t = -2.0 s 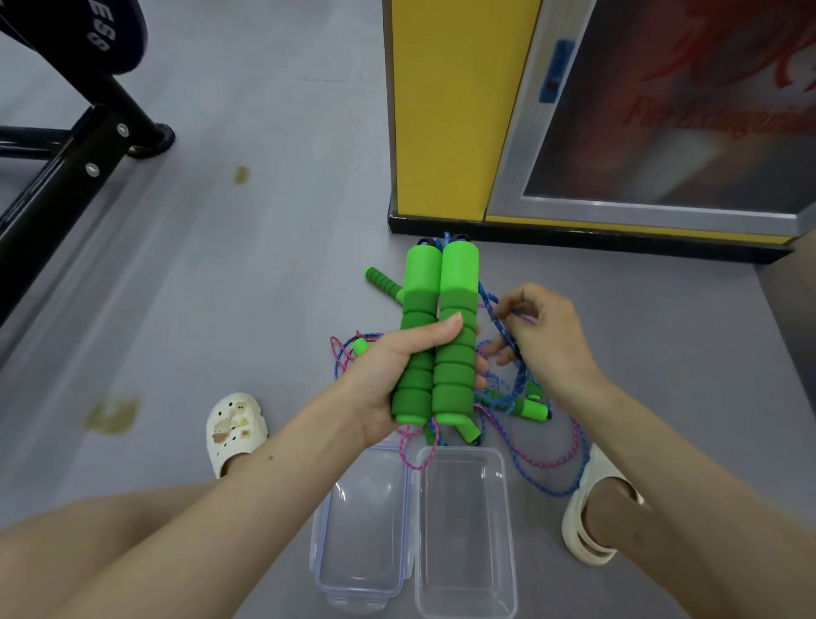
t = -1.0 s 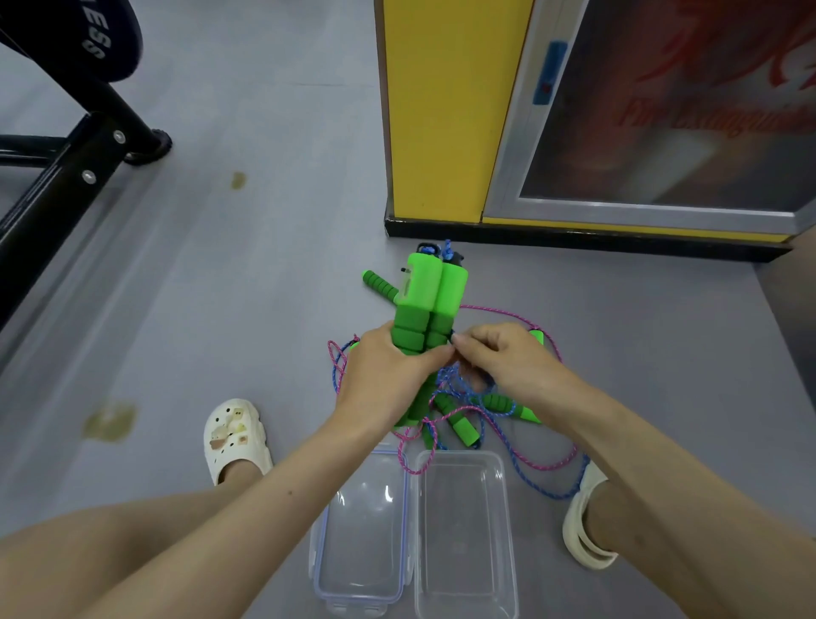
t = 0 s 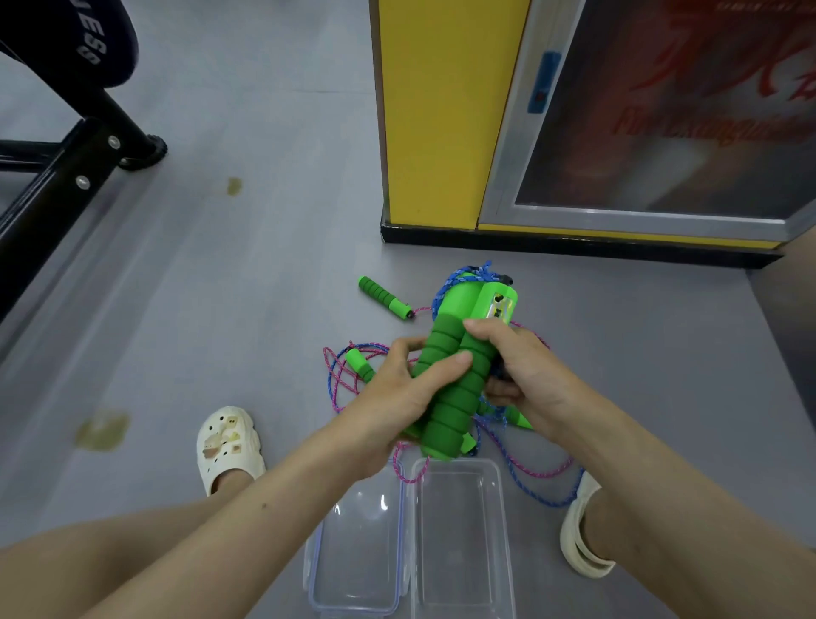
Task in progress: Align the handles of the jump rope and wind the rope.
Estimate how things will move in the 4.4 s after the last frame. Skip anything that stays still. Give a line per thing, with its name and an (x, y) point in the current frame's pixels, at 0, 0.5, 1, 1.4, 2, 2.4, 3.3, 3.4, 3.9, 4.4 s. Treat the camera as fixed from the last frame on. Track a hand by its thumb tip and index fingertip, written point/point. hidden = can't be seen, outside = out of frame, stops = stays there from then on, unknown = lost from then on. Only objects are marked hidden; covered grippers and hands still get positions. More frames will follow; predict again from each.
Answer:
blue jump rope with green handles: (459, 350) (444, 345) (416, 328) (419, 328) (426, 332) (435, 339) (450, 340) (443, 339) (428, 332) (426, 326)
left hand: (477, 355)/(450, 342) (464, 367)/(460, 362) (432, 353)/(408, 352) (438, 350)/(412, 346) (413, 374)/(398, 344) (377, 390)/(390, 343) (469, 372)/(476, 372) (465, 371)/(462, 368) (446, 363)/(426, 349) (437, 348)/(406, 340)
right hand: (461, 323)/(464, 353) (455, 308)/(453, 353) (460, 345)/(457, 367) (453, 348)/(445, 336) (447, 357)/(438, 373) (437, 347)/(435, 372) (471, 302)/(446, 345) (465, 306)/(456, 357) (462, 350)/(460, 344) (464, 337)/(458, 365)

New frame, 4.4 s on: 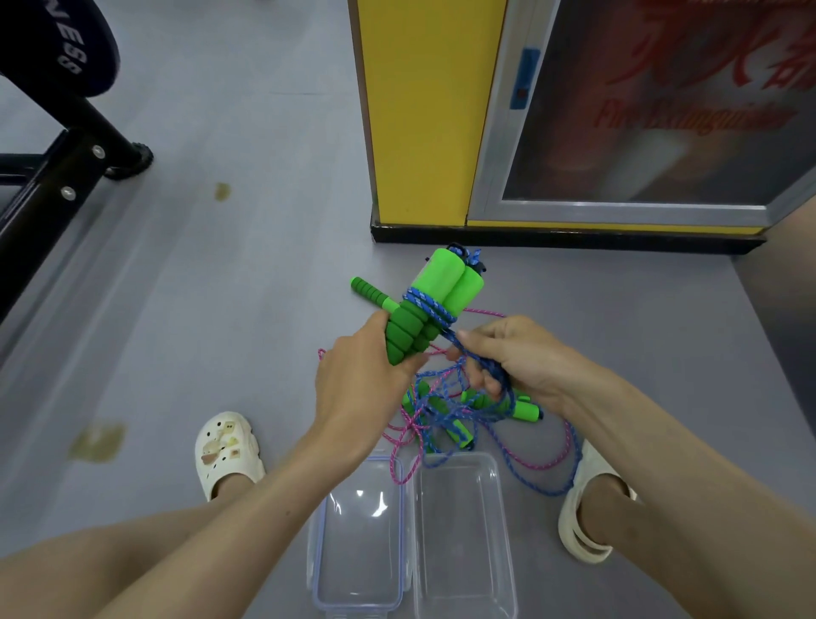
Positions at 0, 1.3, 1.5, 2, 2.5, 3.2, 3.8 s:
blue jump rope with green handles: (416, 323) (439, 340) (433, 333) (412, 320) (432, 332) (433, 337) (455, 348)
left hand: (427, 344)/(397, 337) (443, 330)/(417, 306) (454, 353)/(458, 347) (434, 349)/(422, 314) (458, 364)/(439, 323) (396, 398)/(410, 324) (458, 331)/(447, 311)
right hand: (453, 333)/(448, 360) (454, 299)/(457, 362) (456, 296)/(440, 360) (442, 357)/(437, 365) (471, 345)/(458, 360) (458, 361)/(448, 387) (469, 317)/(474, 359)

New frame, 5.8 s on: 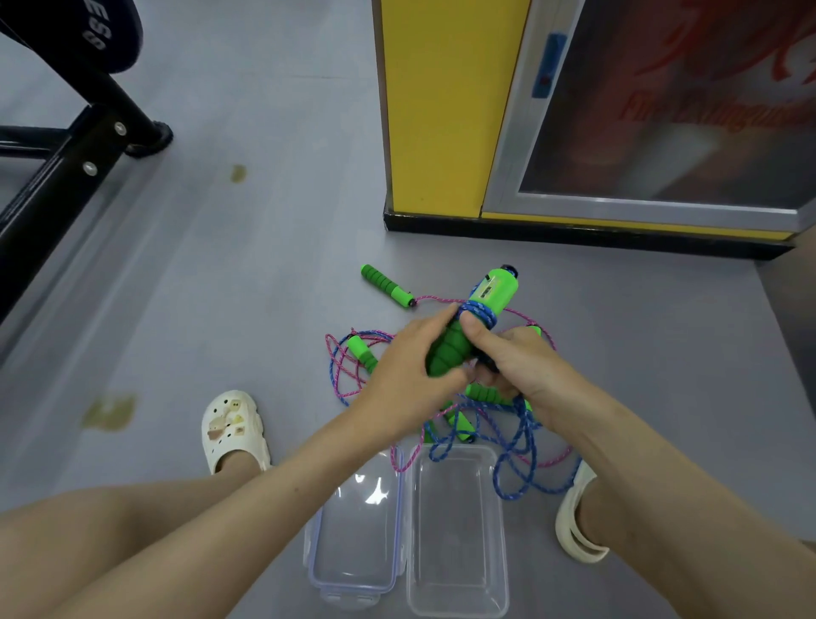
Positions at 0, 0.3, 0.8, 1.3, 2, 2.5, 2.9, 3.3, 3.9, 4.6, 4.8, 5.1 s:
blue jump rope with green handles: (465, 329) (454, 321) (441, 337) (434, 338) (318, 296) (249, 286) (306, 294) (418, 325) (428, 320) (420, 320) stops
left hand: (476, 363)/(466, 302) (440, 307)/(453, 326) (458, 353)/(468, 350) (453, 362)/(442, 334) (347, 307)/(326, 298) (291, 290)/(254, 282) (337, 307)/(310, 295) (437, 359)/(424, 324) (449, 347)/(444, 319) (445, 353)/(418, 317) (434, 350)/(407, 307) (426, 342)/(404, 292)
right hand: (457, 310)/(474, 367) (460, 304)/(458, 354) (454, 330)/(463, 374) (450, 351)/(458, 381) (540, 383)/(557, 388) (743, 289)/(603, 331) (575, 322)/(569, 323) (503, 317)/(497, 305) (453, 308)/(449, 347) (437, 358)/(440, 373) (439, 362)/(432, 367) (427, 342)/(426, 367)

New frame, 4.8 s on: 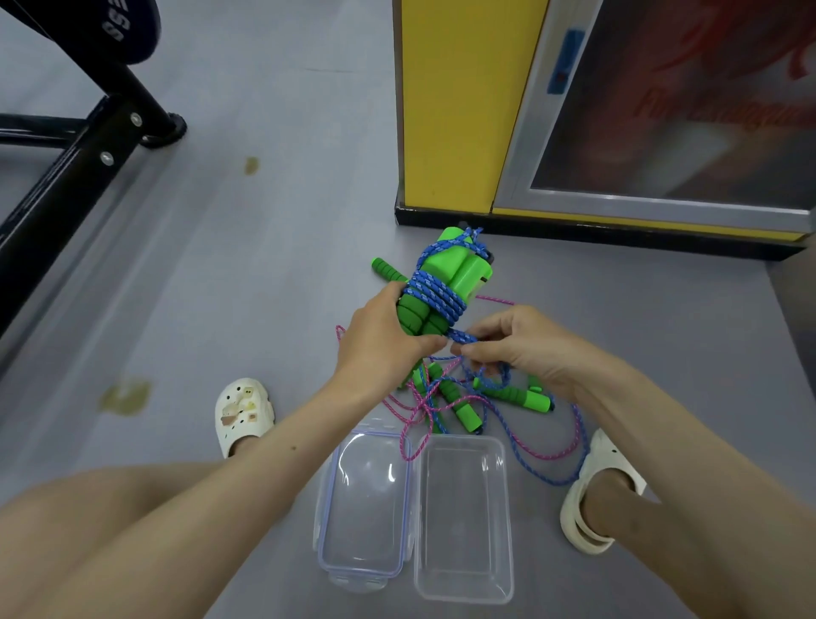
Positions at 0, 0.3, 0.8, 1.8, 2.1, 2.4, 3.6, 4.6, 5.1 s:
blue jump rope with green handles: (431, 306) (436, 309) (465, 295) (450, 310) (457, 313) (452, 308) (459, 313) (467, 298) (454, 289)
left hand: (451, 338)/(425, 296) (443, 330)/(422, 281) (471, 364)/(450, 278) (470, 344)/(455, 316) (476, 351)/(456, 310) (470, 344)/(446, 306) (423, 358)/(449, 279) (463, 361)/(461, 282) (468, 319)/(478, 314)
right hand: (455, 349)/(449, 353) (444, 330)/(444, 353) (447, 304)/(469, 350) (462, 333)/(472, 361) (480, 340)/(478, 357) (472, 346)/(470, 370) (448, 351)/(448, 369) (448, 314)/(470, 340) (462, 304)/(469, 336)

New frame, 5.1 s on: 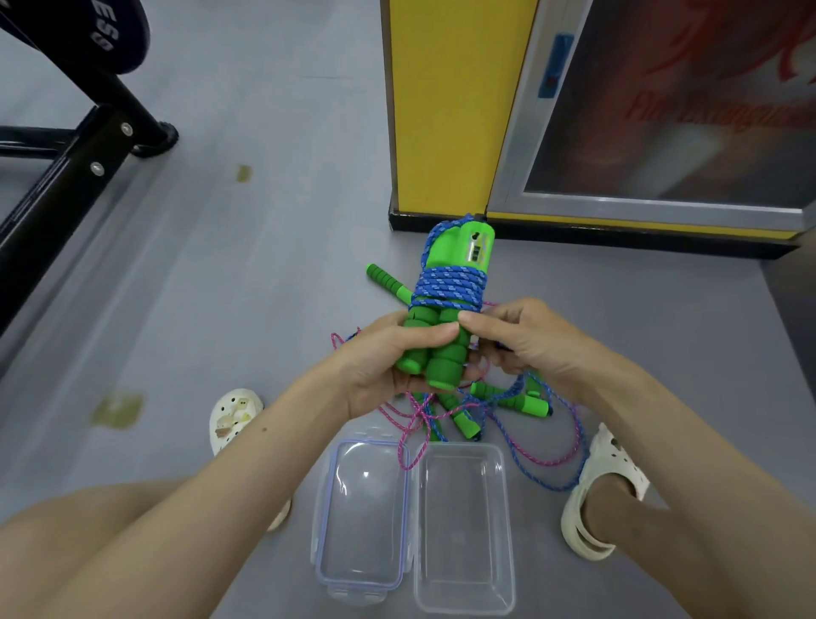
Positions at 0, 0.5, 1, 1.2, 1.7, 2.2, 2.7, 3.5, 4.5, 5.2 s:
blue jump rope with green handles: (446, 299) (443, 319) (443, 299) (420, 287) (435, 300) (448, 309) (445, 308) (455, 306) (457, 312) (456, 305)
left hand: (461, 330)/(472, 324) (453, 360)/(446, 335) (457, 340)/(447, 320) (436, 328)/(422, 305) (451, 340)/(441, 319) (461, 348)/(449, 321) (455, 345)/(429, 313) (470, 375)/(442, 298) (476, 361)/(438, 309) (470, 362)/(466, 332)
right hand: (455, 314)/(463, 347) (463, 355)/(455, 358) (476, 337)/(468, 343) (509, 340)/(515, 350) (460, 363)/(440, 319) (470, 346)/(481, 369) (463, 341)/(464, 371) (436, 320)/(462, 366) (457, 322)/(470, 368) (453, 323)/(461, 360)

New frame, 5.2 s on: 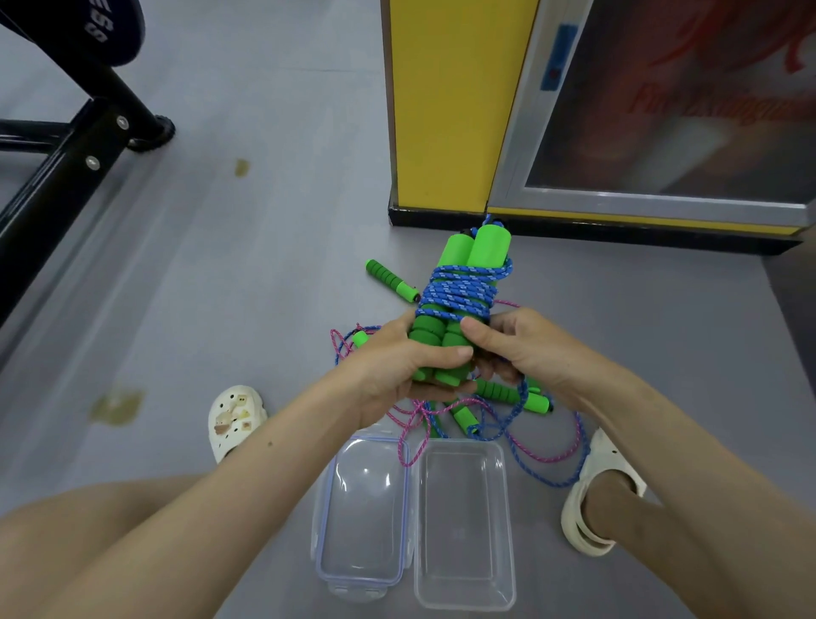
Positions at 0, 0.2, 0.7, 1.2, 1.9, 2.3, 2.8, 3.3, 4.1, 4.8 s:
blue jump rope with green handles: (458, 301) (456, 303) (440, 296) (453, 308) (477, 288) (454, 294) (435, 300) (446, 304) (475, 314) (457, 331)
left hand: (473, 359)/(468, 329) (463, 365)/(450, 321) (444, 343)/(418, 298) (434, 346)/(429, 291) (495, 378)/(457, 282) (458, 337)/(466, 310) (453, 351)/(427, 296) (423, 330)/(424, 277) (420, 342)/(448, 285) (472, 355)/(466, 337)
right hand: (455, 320)/(463, 357) (452, 331)/(475, 363) (465, 338)/(459, 361) (451, 343)/(463, 376) (455, 304)/(471, 344) (459, 309)/(459, 359) (446, 334)/(463, 367) (464, 323)/(460, 357) (483, 275)/(453, 350) (467, 305)/(470, 339)

